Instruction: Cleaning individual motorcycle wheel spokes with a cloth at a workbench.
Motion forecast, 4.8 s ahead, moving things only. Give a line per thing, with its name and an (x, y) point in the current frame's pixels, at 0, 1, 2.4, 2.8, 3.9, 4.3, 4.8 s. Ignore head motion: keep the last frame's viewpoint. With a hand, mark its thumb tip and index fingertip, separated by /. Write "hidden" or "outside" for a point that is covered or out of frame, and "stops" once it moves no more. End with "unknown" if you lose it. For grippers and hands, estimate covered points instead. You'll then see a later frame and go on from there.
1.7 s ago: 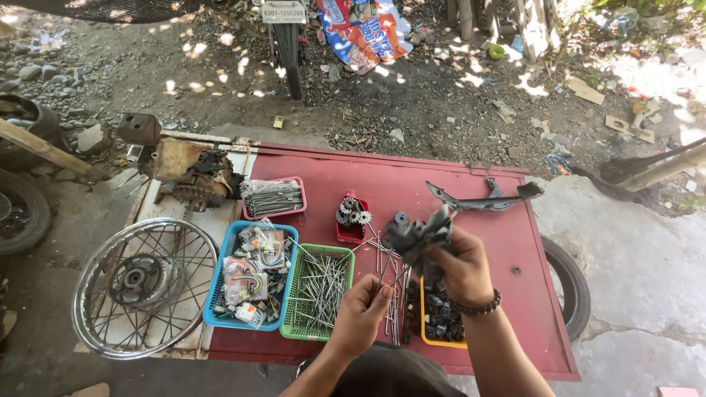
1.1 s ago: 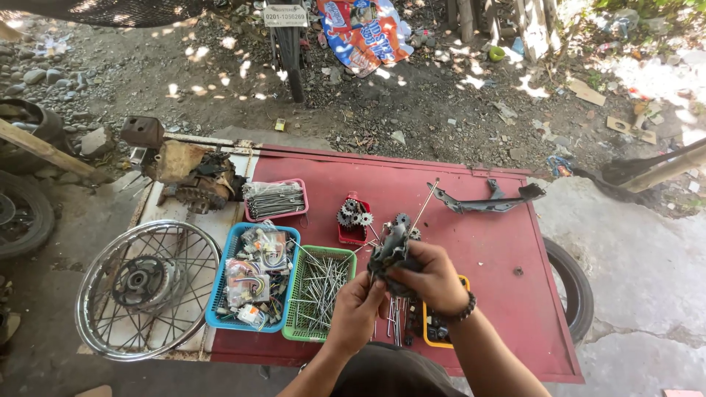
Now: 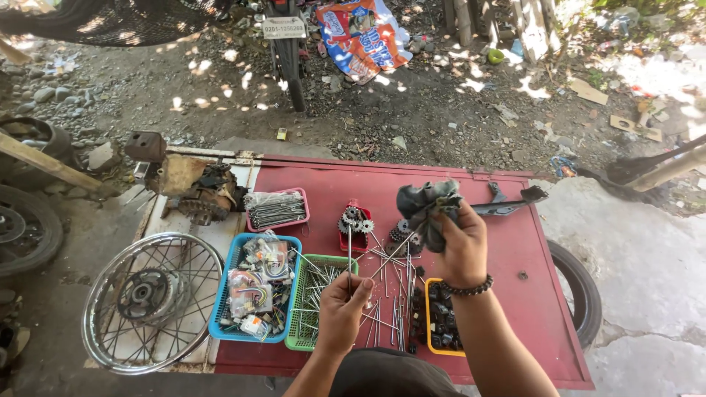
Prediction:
dark grey cloth rag: (427, 210) (400, 236) (401, 233) (429, 220) (409, 234) (419, 219) (391, 265)
left hand: (370, 283)/(369, 294) (370, 282)/(378, 298) (384, 292)/(392, 298) (386, 294)/(395, 294) (396, 308)/(393, 303) (387, 299)/(396, 292) (399, 304)/(394, 300)
right hand: (437, 214)/(434, 199) (410, 235)/(404, 224) (406, 235)/(400, 225) (436, 220)/(432, 208) (417, 233)/(410, 225) (427, 215)/(421, 208) (396, 269)/(388, 264)

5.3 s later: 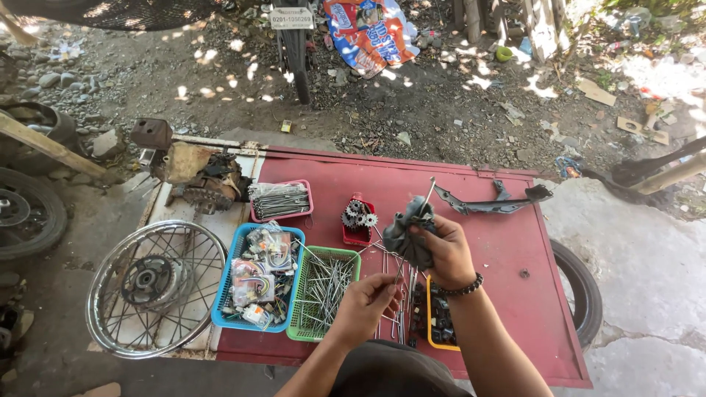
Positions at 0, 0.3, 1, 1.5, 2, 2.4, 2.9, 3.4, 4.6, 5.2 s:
dark grey cloth rag: (408, 233) (415, 229) (408, 242) (399, 249) (449, 208) (385, 264) (409, 245) (397, 256) (432, 238) (427, 229)
metal wheel spoke: (415, 229) (418, 229) (420, 228) (415, 229) (425, 244) (397, 229) (409, 247) (358, 254) hidden hidden
left hand: (393, 290)/(403, 285) (389, 291)/(384, 288) (389, 282)/(383, 284) (389, 281)/(386, 282) (393, 298)/(393, 308) (385, 287)/(388, 296) (390, 296)/(388, 300) (367, 272)/(361, 259) (399, 255)/(384, 244) (406, 259)/(395, 252)
right hand: (416, 231)/(409, 220) (422, 227)/(416, 218) (415, 244)/(413, 248) (402, 255)/(396, 243) (456, 203)/(458, 190) (393, 270)/(384, 267) (411, 244)/(409, 234) (393, 254)/(395, 252) (438, 238)/(438, 234) (434, 228)/(433, 224)

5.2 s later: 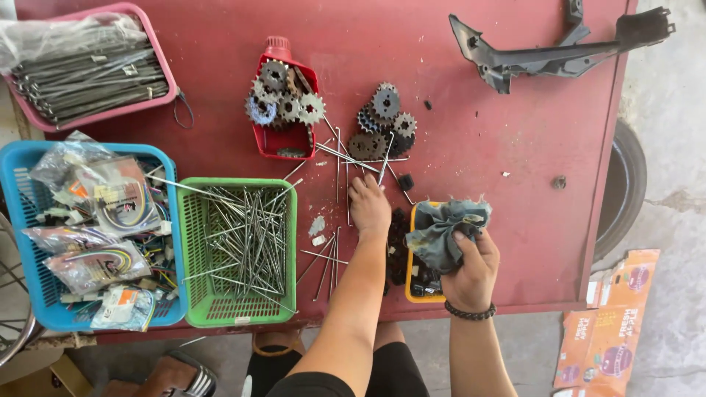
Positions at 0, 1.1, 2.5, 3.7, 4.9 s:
dark grey cloth rag: (446, 232) (449, 225) outside outside outside
small bunch of metal spokes: (381, 172) (376, 165) outside outside outside
left hand: (382, 190)/(367, 179) (363, 185)/(362, 184) outside outside outside
right hand: (459, 231)/(459, 225) (463, 222)/(462, 219) outside outside outside

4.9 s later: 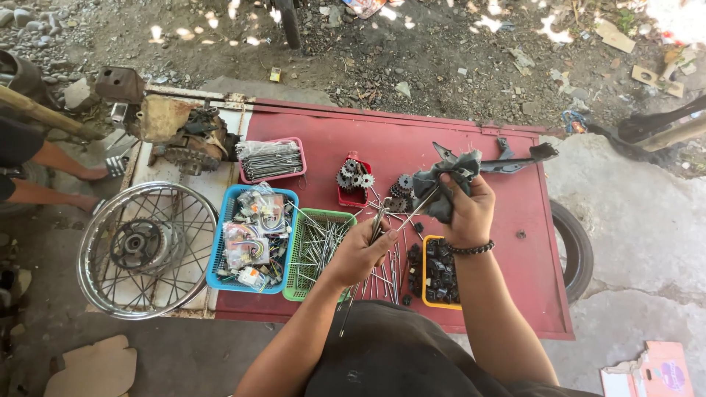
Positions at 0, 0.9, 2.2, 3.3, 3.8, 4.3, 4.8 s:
dark grey cloth rag: (443, 183) (439, 187) (461, 176) (454, 171) (418, 189) (380, 221) (387, 193)
small bunch of metal spokes: (375, 229) (362, 224) (369, 221) (375, 213) (373, 216) (341, 213) (357, 214)
left hand: (392, 232)/(394, 238) (378, 221)/(383, 232) (383, 218)/(391, 228) (391, 209)/(397, 220) (391, 214)/(393, 230) (353, 202)/(364, 209) (371, 207)/(378, 217)
right hand: (446, 171)/(450, 169) (440, 176)/(443, 174) (462, 167)/(466, 165) (450, 161)/(458, 157) (415, 179)/(421, 182) (372, 227)/(375, 216) (383, 193)/(384, 190)

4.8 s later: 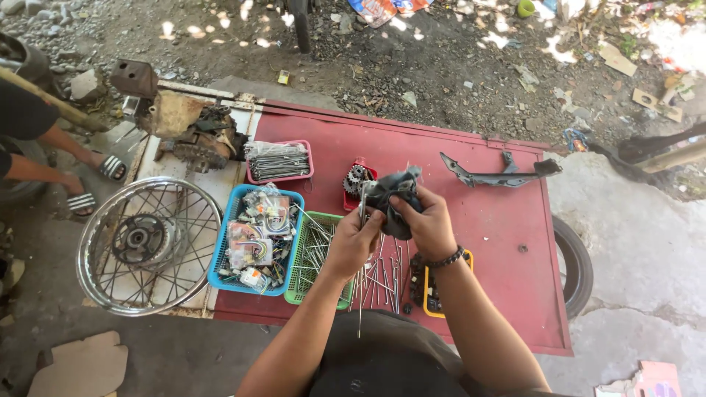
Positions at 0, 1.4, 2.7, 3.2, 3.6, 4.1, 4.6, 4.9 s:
dark grey cloth rag: (394, 200) (452, 183) (449, 137) (444, 148) (449, 150) (447, 151) (443, 160) (422, 184)
small bunch of metal spokes: (363, 218) (380, 229) (384, 190) (381, 185) (385, 183) (383, 181) (381, 193) (378, 198)
left hand: (377, 212)/(384, 223) (397, 228)/(397, 240) (401, 191)/(400, 203) (397, 187)/(396, 199) (399, 186)/(398, 197) (397, 181)/(398, 193) (397, 193)/(398, 204) (396, 201)/(395, 213)
right hand: (390, 199)/(391, 196) (458, 171)/(462, 164) (482, 133)/(475, 143) (463, 142)/(457, 135) (464, 141)/(462, 137) (458, 142)/(455, 135) (454, 149)/(453, 140) (431, 175)/(431, 167)

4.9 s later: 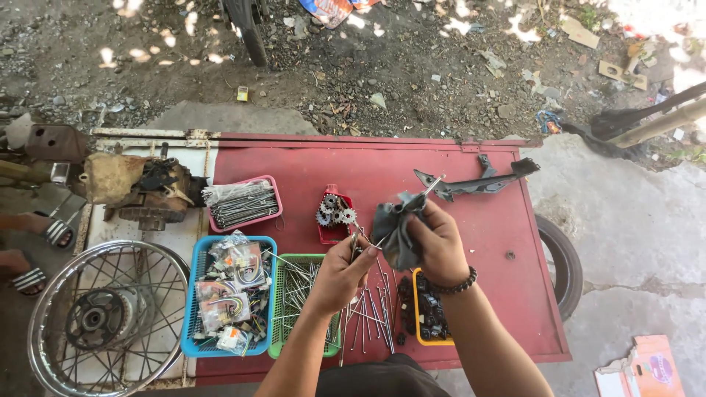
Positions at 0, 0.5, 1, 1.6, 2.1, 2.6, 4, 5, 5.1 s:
dark grey cloth rag: (398, 228) (406, 233) (356, 284) (362, 289) (377, 276) (398, 240) (427, 250) (442, 242) (442, 245)
small bunch of metal spokes: (353, 250) (333, 269) (325, 277) (317, 249) (339, 255) (369, 281) (356, 299) (363, 300) (363, 296)
left hand: (372, 251)/(373, 264) (351, 255)/(360, 259) (335, 260)/(348, 262) (317, 230)/(332, 235) (357, 243)/(361, 241) (390, 278)/(391, 288) (374, 303)/(382, 315) (383, 302)/(389, 312) (381, 296)/(388, 304)
right hand: (407, 218)/(406, 208) (413, 221)/(410, 214) (346, 280)/(345, 275) (354, 295)/(347, 284) (368, 270)/(367, 267) (425, 221)/(399, 215) (442, 232)/(429, 241) (448, 228)/(444, 232) (447, 231)/(441, 236)

